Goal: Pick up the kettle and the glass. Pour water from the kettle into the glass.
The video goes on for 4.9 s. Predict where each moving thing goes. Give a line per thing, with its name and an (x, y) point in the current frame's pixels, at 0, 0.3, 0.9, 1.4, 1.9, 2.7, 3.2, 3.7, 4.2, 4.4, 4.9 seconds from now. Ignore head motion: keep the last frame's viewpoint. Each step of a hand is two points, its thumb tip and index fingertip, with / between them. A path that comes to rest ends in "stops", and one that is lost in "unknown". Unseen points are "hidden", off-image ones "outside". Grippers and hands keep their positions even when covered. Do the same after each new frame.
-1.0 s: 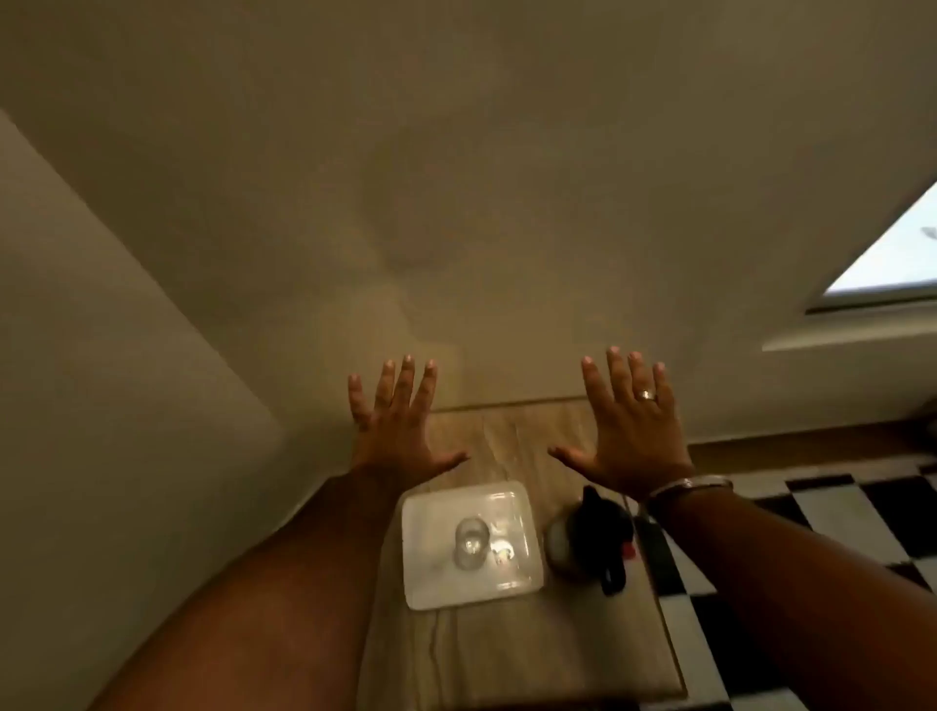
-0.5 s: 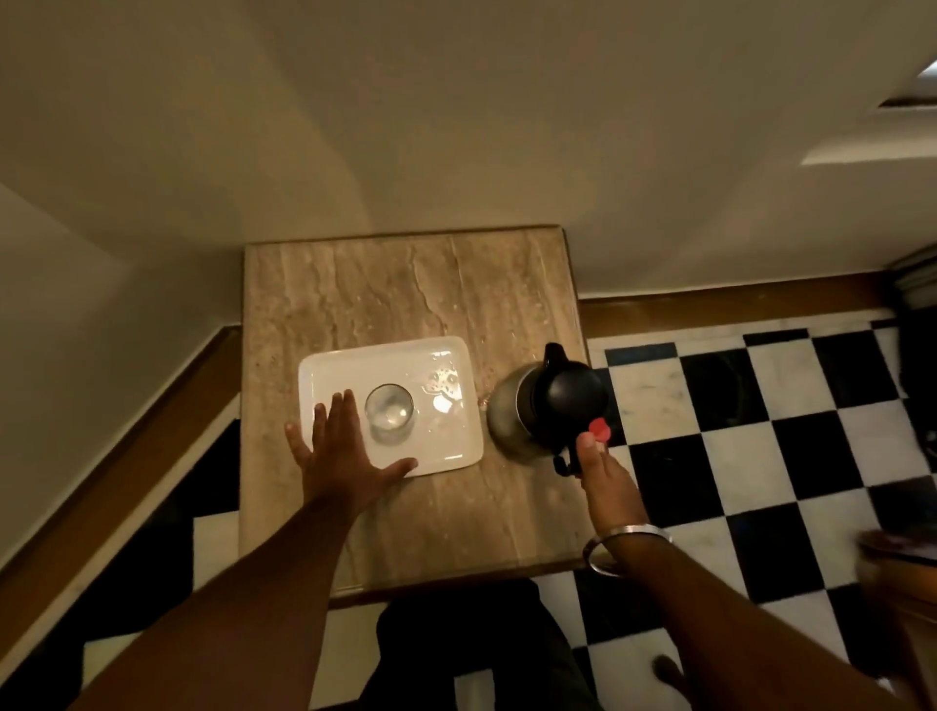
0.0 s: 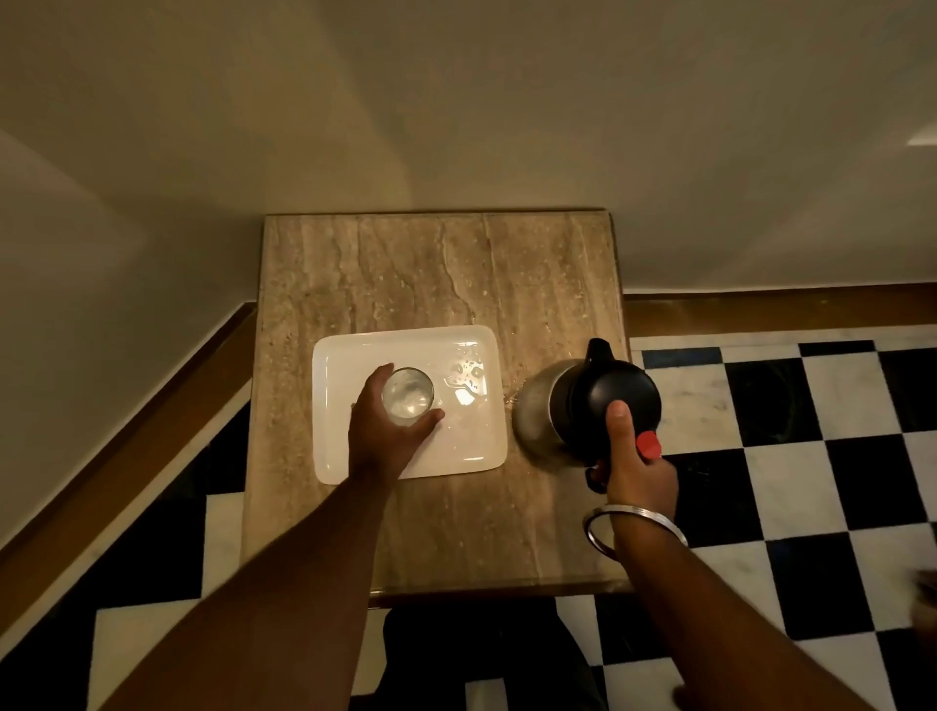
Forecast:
steel kettle with black lid: (589, 410) (593, 391) (719, 336) hidden hidden hidden hidden hidden hidden hidden hidden
clear drinking glass: (407, 397) (404, 391) (385, 349) hidden hidden hidden hidden hidden hidden hidden hidden
left hand: (446, 409)/(392, 365) (439, 407)/(394, 363) (445, 404)/(377, 300) unknown
right hand: (614, 408)/(601, 448) (626, 378)/(623, 435) (808, 281)/(815, 384) unknown

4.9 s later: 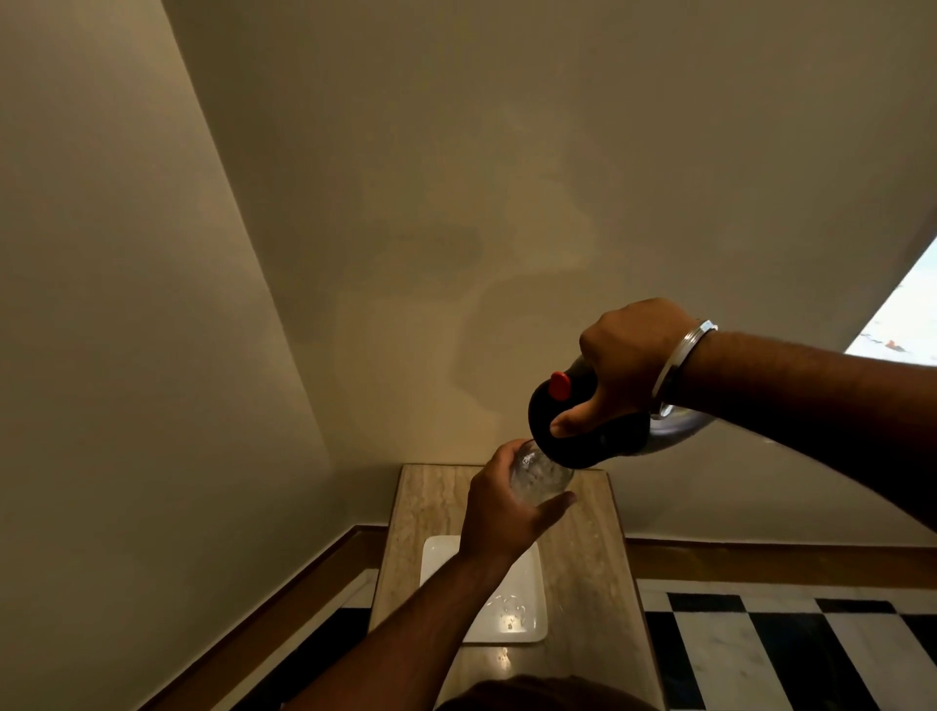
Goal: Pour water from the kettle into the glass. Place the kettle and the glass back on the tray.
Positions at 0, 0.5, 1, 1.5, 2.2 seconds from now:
steel kettle with black lid: (615, 415) (610, 447) (591, 519) (604, 559) (587, 574)
clear drinking glass: (539, 474) (523, 477) (488, 507) (479, 562) (475, 579)
left hand: (578, 491)/(534, 441) (556, 499)/(518, 455) (514, 525)/(481, 486) (497, 580)/(474, 545) (489, 598)/(471, 560)
right hand: (555, 433)/(614, 380) (558, 403)/(626, 416) (614, 467)/(624, 530) (650, 555)/(626, 584) (630, 588)/(610, 598)

